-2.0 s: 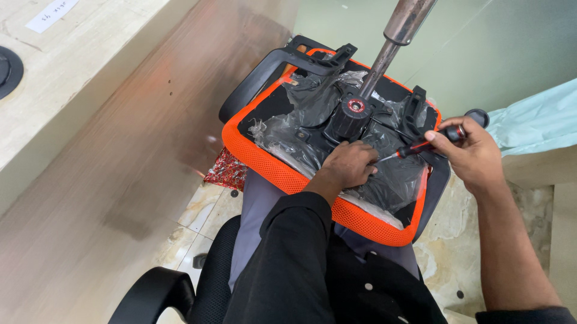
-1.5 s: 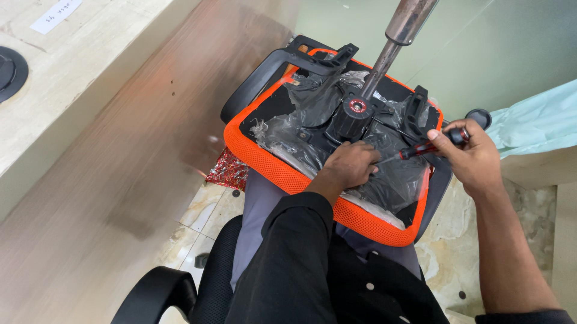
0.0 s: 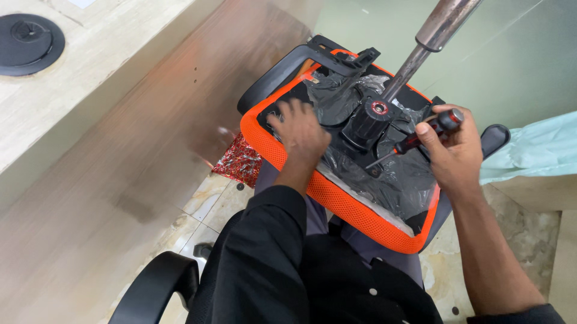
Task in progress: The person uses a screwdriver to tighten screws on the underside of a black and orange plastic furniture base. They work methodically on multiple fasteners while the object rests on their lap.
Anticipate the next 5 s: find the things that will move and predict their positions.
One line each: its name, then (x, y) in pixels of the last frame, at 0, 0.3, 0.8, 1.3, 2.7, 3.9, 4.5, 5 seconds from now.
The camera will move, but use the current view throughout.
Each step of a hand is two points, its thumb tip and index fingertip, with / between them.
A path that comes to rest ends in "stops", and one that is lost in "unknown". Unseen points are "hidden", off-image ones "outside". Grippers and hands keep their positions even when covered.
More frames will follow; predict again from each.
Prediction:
red and black screwdriver: (413, 141) (375, 117) (388, 136) (404, 139) (422, 148) (405, 110) (406, 105) (413, 120)
black and orange office chair seat with metal column: (352, 144) (356, 138) (359, 137) (370, 141) (370, 153) (375, 154) (392, 149) (381, 153)
left hand: (321, 135)/(303, 109) (285, 121)/(251, 107) (300, 150)/(257, 135) (316, 171)/(273, 154) (323, 137)/(316, 109) (367, 171)/(369, 147) (366, 164)/(364, 148) (365, 170)/(367, 155)
right hand: (421, 127)/(436, 112) (374, 120)/(382, 104) (376, 131)/(394, 121) (383, 134)/(393, 130) (399, 145)/(396, 148) (386, 119)/(388, 113) (389, 115)/(389, 107) (396, 124)/(396, 117)

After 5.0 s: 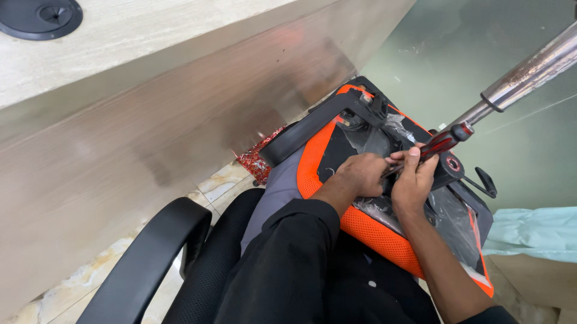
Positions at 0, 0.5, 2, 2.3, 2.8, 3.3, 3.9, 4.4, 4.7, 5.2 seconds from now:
red and black screwdriver: (430, 150) (434, 155) (423, 155) (425, 159) (428, 165) (426, 164) (428, 166) (426, 168) (428, 172) (430, 182)
right hand: (415, 149)/(416, 146) (417, 152)/(420, 148) (429, 139)/(449, 135) (439, 148)/(449, 129) (446, 155)/(452, 137) (440, 160)/(452, 138) (445, 149)/(455, 141) (441, 152)/(459, 148) (452, 174)/(459, 160) (452, 187)/(451, 178)

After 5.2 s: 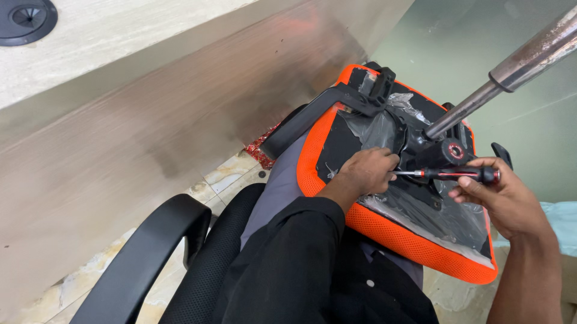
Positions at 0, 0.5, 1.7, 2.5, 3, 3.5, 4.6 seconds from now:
right hand: (468, 178)/(467, 169) (468, 171)/(483, 152) (465, 162)/(471, 142) (459, 169)/(470, 139) (465, 162)/(475, 136) (480, 171)/(482, 153) (473, 164)/(472, 152)

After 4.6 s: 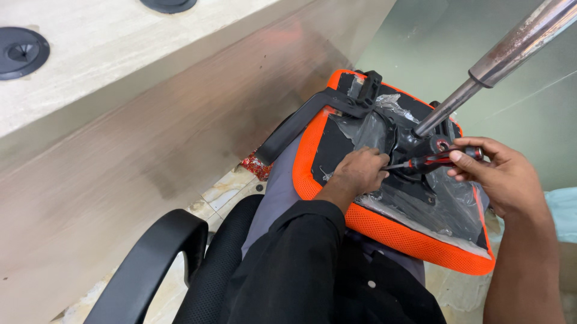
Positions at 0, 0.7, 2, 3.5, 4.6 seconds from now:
right hand: (456, 154)/(454, 142) (448, 155)/(447, 132) (444, 143)/(452, 149) (453, 159)/(446, 148) (451, 154)/(446, 140)

